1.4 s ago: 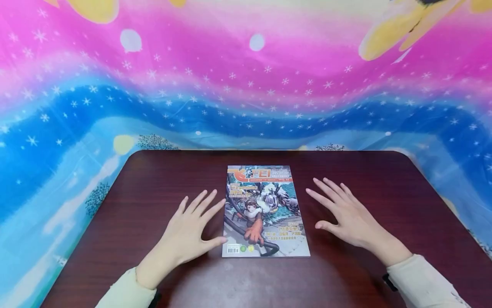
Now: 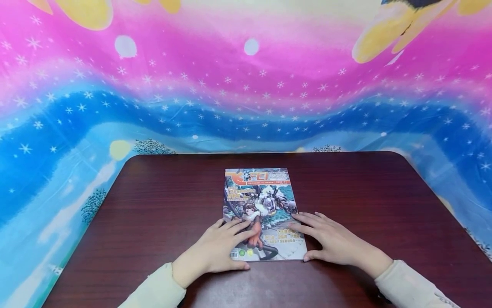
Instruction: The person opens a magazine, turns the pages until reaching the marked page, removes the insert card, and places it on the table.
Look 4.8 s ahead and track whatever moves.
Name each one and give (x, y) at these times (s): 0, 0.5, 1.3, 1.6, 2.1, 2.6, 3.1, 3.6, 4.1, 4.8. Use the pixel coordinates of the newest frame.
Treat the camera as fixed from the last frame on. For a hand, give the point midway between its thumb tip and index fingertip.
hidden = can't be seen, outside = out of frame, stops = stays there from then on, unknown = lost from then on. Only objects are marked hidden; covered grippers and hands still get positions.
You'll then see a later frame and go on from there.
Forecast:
illustrated magazine: (261, 213) (261, 212) (261, 212) (261, 211) (260, 211) (248, 211) (232, 211) (225, 213) stops
left hand: (257, 248) (258, 248) (290, 234) (285, 230) (261, 215) (210, 205) (166, 217) (149, 242) (148, 251) (152, 254)
right hand: (297, 243) (296, 241) (292, 228) (294, 223) (300, 218) (299, 238) (302, 245) (301, 245) (301, 245) (298, 233)

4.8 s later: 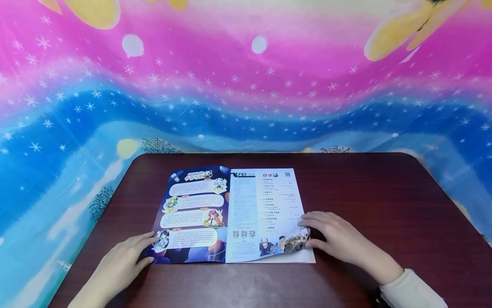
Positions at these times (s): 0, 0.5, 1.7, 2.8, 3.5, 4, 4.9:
left hand: (157, 252) (179, 239) (273, 224) (222, 208) (178, 219) (167, 231) (162, 245)
right hand: (304, 235) (300, 224) (279, 210) (293, 222) (303, 239) (306, 245) (308, 247)

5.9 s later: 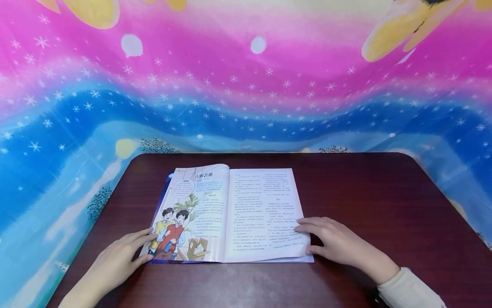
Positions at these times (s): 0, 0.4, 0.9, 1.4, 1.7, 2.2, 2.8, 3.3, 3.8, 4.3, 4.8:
left hand: (157, 250) (158, 250) (164, 244) (203, 236) (229, 234) (260, 225) (248, 217) (201, 214) (176, 230) (173, 237) (170, 240)
right hand: (304, 243) (301, 233) (295, 221) (285, 213) (278, 213) (269, 212) (272, 208) (287, 213) (296, 225) (301, 234) (303, 240)

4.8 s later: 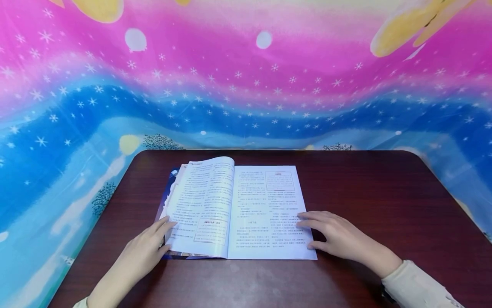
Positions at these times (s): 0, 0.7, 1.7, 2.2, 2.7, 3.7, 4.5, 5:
left hand: (174, 236) (171, 238) (165, 243) (167, 234) (190, 219) (253, 228) (247, 221) (237, 215)
right hand: (306, 238) (306, 240) (300, 227) (293, 214) (284, 206) (268, 208) (270, 204) (280, 197)

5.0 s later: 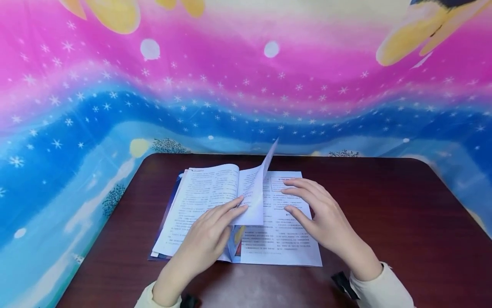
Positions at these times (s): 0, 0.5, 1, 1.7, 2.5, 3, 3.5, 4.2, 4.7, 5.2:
left hand: (243, 218) (225, 216) (203, 220) (189, 226) (178, 236) (177, 243) (173, 243) (170, 242) (181, 235) (218, 229)
right hand: (285, 201) (299, 207) (308, 216) (312, 234) (315, 245) (314, 246) (314, 244) (311, 232) (307, 223) (299, 217)

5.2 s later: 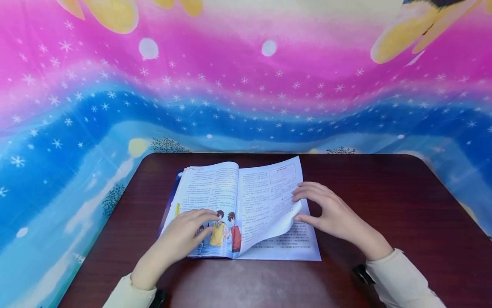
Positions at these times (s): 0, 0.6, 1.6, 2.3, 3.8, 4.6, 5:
left hand: (218, 226) (262, 225) (258, 218) (207, 214) (178, 235) (178, 239) (178, 240)
right hand: (297, 213) (286, 206) (278, 203) (298, 218) (314, 243) (312, 240) (311, 236)

